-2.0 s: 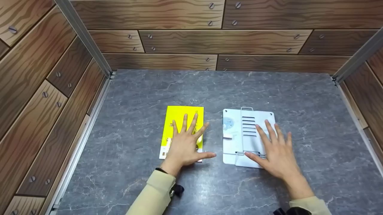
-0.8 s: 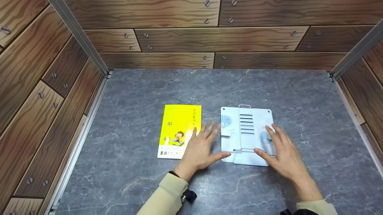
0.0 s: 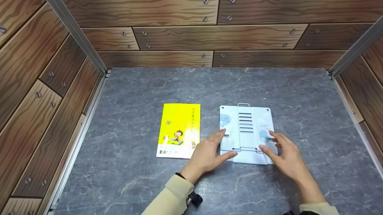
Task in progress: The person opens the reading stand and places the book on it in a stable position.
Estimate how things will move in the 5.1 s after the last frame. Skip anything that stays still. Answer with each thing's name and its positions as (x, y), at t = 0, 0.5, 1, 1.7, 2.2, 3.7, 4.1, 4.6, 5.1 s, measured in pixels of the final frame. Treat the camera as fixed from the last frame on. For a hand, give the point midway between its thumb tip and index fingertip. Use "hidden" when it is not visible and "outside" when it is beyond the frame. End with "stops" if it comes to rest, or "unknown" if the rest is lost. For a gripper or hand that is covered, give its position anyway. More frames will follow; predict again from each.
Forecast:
left hand: (235, 142) (238, 143) (238, 146) (240, 149) (239, 150) stops
right hand: (267, 141) (268, 142) (266, 144) (266, 148) (268, 151) (268, 154) stops

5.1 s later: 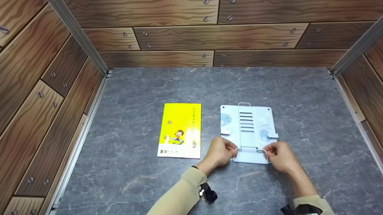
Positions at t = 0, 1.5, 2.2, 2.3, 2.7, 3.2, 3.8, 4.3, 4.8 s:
left hand: (240, 153) (241, 154) (241, 154) (241, 154) (241, 155) (240, 155) (242, 152) (240, 145) (238, 135)
right hand: (269, 155) (270, 156) (270, 156) (270, 156) (270, 156) (270, 156) (270, 154) (272, 149) (274, 142)

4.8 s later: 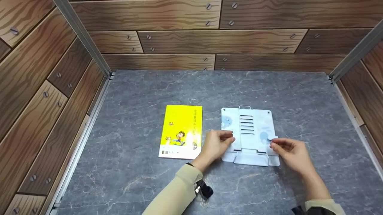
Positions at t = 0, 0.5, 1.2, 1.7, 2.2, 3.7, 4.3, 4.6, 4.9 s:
left hand: (238, 137) (233, 128) (226, 120) (226, 118) (227, 119) (227, 116) stops
right hand: (274, 145) (275, 137) (280, 126) (279, 125) (276, 124) (278, 121) (280, 121) stops

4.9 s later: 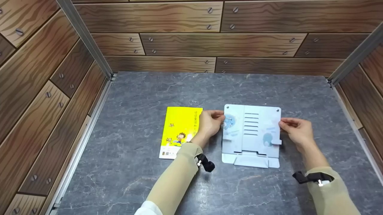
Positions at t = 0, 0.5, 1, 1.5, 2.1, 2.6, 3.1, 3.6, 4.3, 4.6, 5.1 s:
right hand: (283, 123) (284, 124) (286, 126) (287, 128) (288, 130) (290, 132) (290, 131) (291, 129) (292, 131) (292, 132) (292, 134)

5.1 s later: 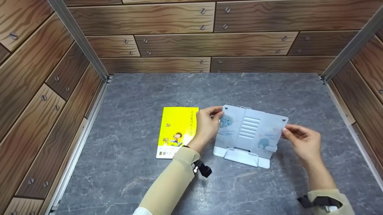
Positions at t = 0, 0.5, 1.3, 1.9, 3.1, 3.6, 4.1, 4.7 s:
light blue folding reading stand: (247, 136) (246, 135) (246, 135) (247, 136) (243, 136) (239, 135) (236, 135) (233, 135)
left hand: (227, 112) (228, 109) (259, 122) (262, 120) (257, 124) (253, 123) (251, 124) (248, 125)
right hand: (286, 130) (285, 133) (287, 130) (288, 132) (277, 148) (266, 154) (260, 156) (251, 157)

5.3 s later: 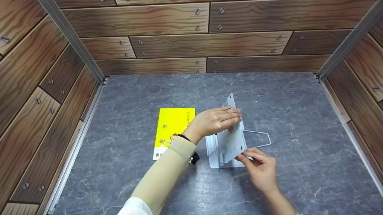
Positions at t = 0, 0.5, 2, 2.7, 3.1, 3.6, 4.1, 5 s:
left hand: (242, 125) (241, 125) (240, 143) (235, 143) (236, 143) (236, 145) stops
right hand: (243, 157) (239, 157) (237, 156) (255, 149) (270, 143) (277, 143) (273, 143) (270, 147)

